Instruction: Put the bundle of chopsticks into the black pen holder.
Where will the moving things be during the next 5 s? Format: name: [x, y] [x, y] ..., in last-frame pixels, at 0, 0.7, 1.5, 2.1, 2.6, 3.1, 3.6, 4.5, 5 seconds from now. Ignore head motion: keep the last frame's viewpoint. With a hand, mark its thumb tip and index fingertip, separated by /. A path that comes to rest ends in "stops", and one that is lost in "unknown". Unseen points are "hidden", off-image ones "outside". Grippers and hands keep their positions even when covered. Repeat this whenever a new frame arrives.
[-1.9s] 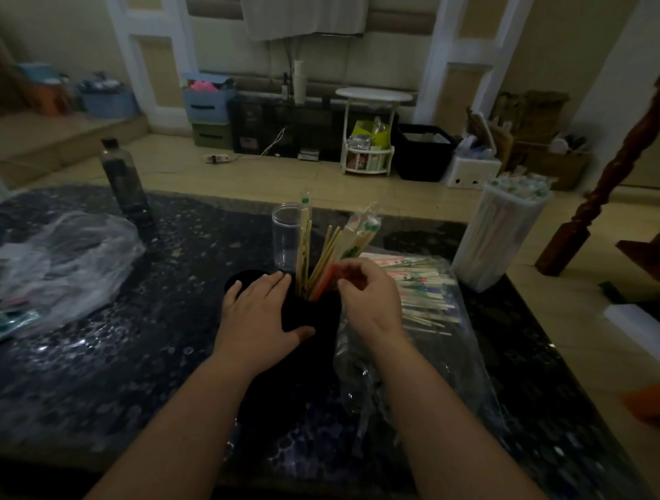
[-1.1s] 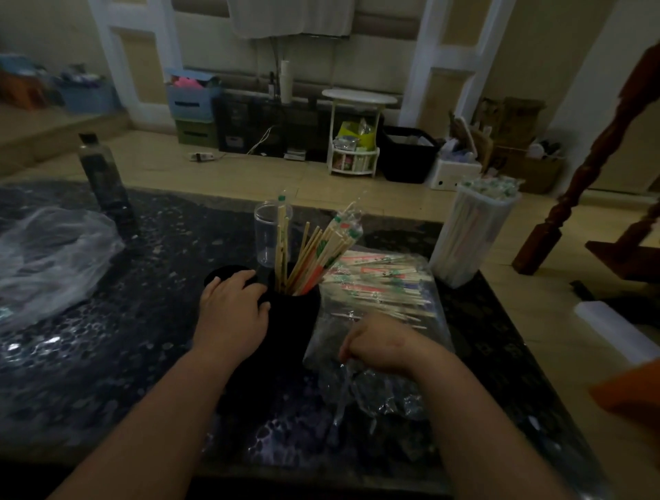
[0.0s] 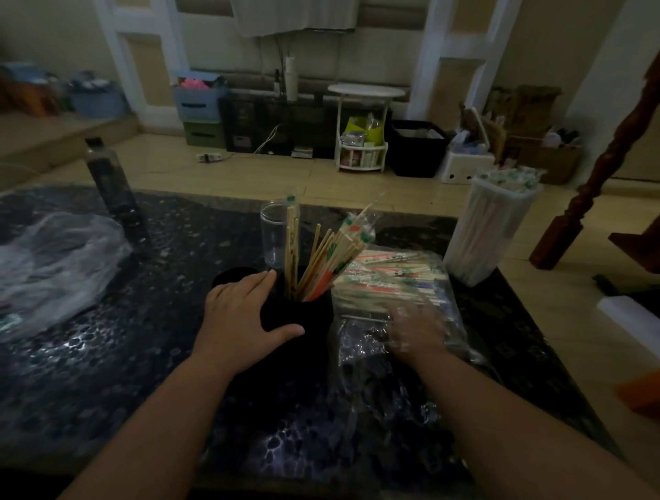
small bundle of green-printed wrapped chopsticks: [390, 318] [401, 335] [398, 346] [414, 346] [412, 316] [386, 240] [363, 245] [325, 256] [324, 258]
right hand: [386, 330]/[389, 307] [374, 332]/[388, 317] [377, 343]/[373, 316] [368, 348]/[397, 345] [359, 305]/[381, 311] [367, 237]/[373, 244] [334, 234]/[333, 246] [318, 274]/[309, 272] [320, 297]/[316, 285]

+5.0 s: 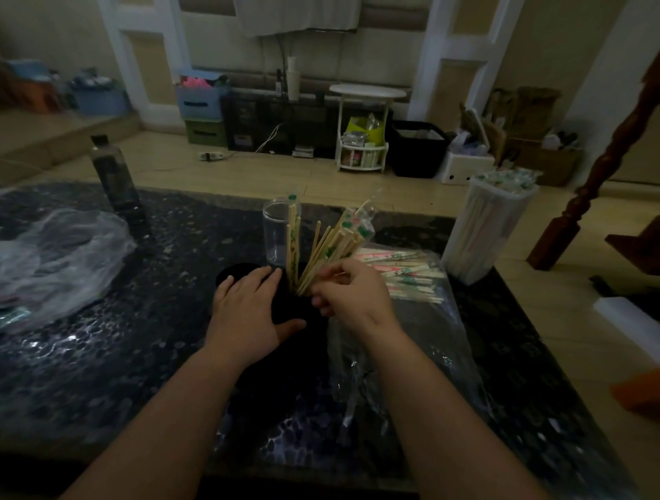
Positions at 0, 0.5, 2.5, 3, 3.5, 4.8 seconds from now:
right hand: [321, 292]/[317, 280] [354, 288]/[343, 276] unknown

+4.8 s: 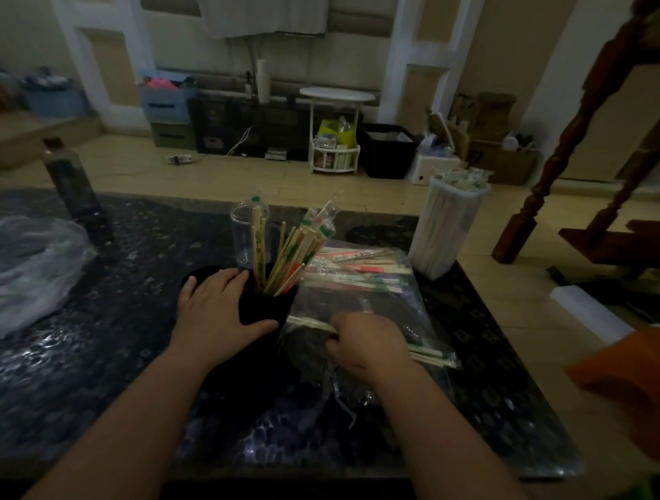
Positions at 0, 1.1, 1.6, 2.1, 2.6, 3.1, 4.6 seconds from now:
bundle of green-printed wrapped chopsticks: [371, 341] [356, 231] [322, 252] [286, 244] [280, 239] [279, 247] [279, 247]
right hand: [329, 336]/[333, 334] [343, 202]/[337, 234] [305, 227]/[299, 248] [277, 225]/[285, 239] [260, 264]/[247, 263] [310, 287]/[290, 276] [333, 313]/[341, 285]

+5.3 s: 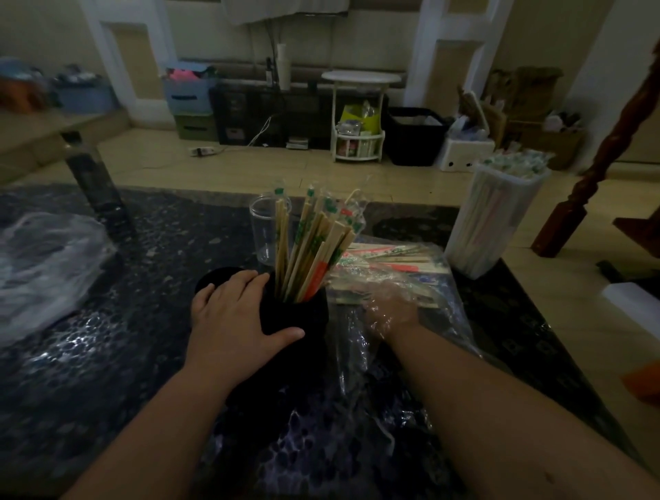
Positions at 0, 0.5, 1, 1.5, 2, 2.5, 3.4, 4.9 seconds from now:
bundle of red-and-green wrapped chopsticks: [386, 296] [394, 318] [405, 348] [428, 373] [412, 326] [420, 218] [332, 258] [407, 124]
left hand: [305, 325]/[265, 269] [302, 322]/[264, 266] [303, 322]/[265, 264] [302, 324]/[264, 265] [304, 329]/[264, 267] [300, 330]/[263, 265] [302, 329]/[264, 263] [271, 304]/[214, 259]

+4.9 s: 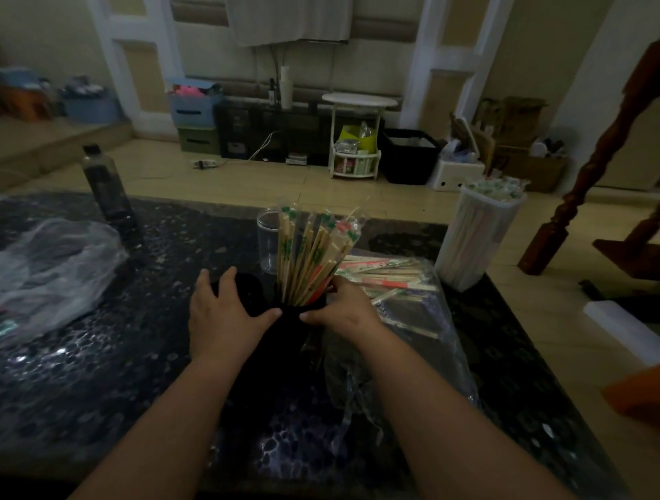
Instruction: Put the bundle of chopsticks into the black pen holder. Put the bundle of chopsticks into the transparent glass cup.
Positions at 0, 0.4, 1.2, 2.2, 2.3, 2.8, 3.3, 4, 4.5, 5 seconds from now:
black pen holder: [275, 324] [276, 322] [281, 272] [349, 218] [355, 216] [366, 216] [368, 229] stops
transparent glass cup: [273, 241] [273, 241] [273, 241] [273, 241] [273, 241] [273, 241] [273, 241] [276, 236] [274, 246] [267, 294]
left hand: [278, 307]/[227, 265] [264, 302]/[218, 265] [268, 249]/[218, 201] [333, 197]/[292, 168] [342, 200]/[305, 172] [357, 205]/[329, 183] [361, 227]/[333, 200] [312, 225]/[279, 207] [299, 241]/[262, 236] [299, 297]/[260, 280]
right hand: [303, 317]/[316, 285] [295, 315]/[310, 286] [297, 270]/[319, 239] [358, 203]/[378, 188] [364, 200]/[384, 185] [372, 203]/[389, 191] [372, 220]/[390, 210] [372, 240]/[391, 228] [373, 249]/[374, 239] [401, 287]/[402, 284]

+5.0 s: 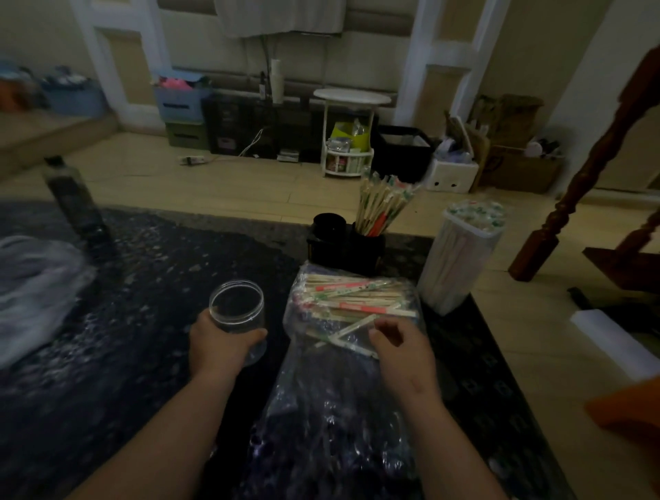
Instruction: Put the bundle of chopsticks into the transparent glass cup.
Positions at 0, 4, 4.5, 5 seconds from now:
transparent glass cup: [239, 321] [271, 316] stops
large bundle of wrapped chopsticks: [353, 299] hidden hidden [365, 379]
left hand: [268, 332]/[227, 312] [287, 341]/[248, 288] [287, 339]/[250, 287] [289, 346]/[255, 297]

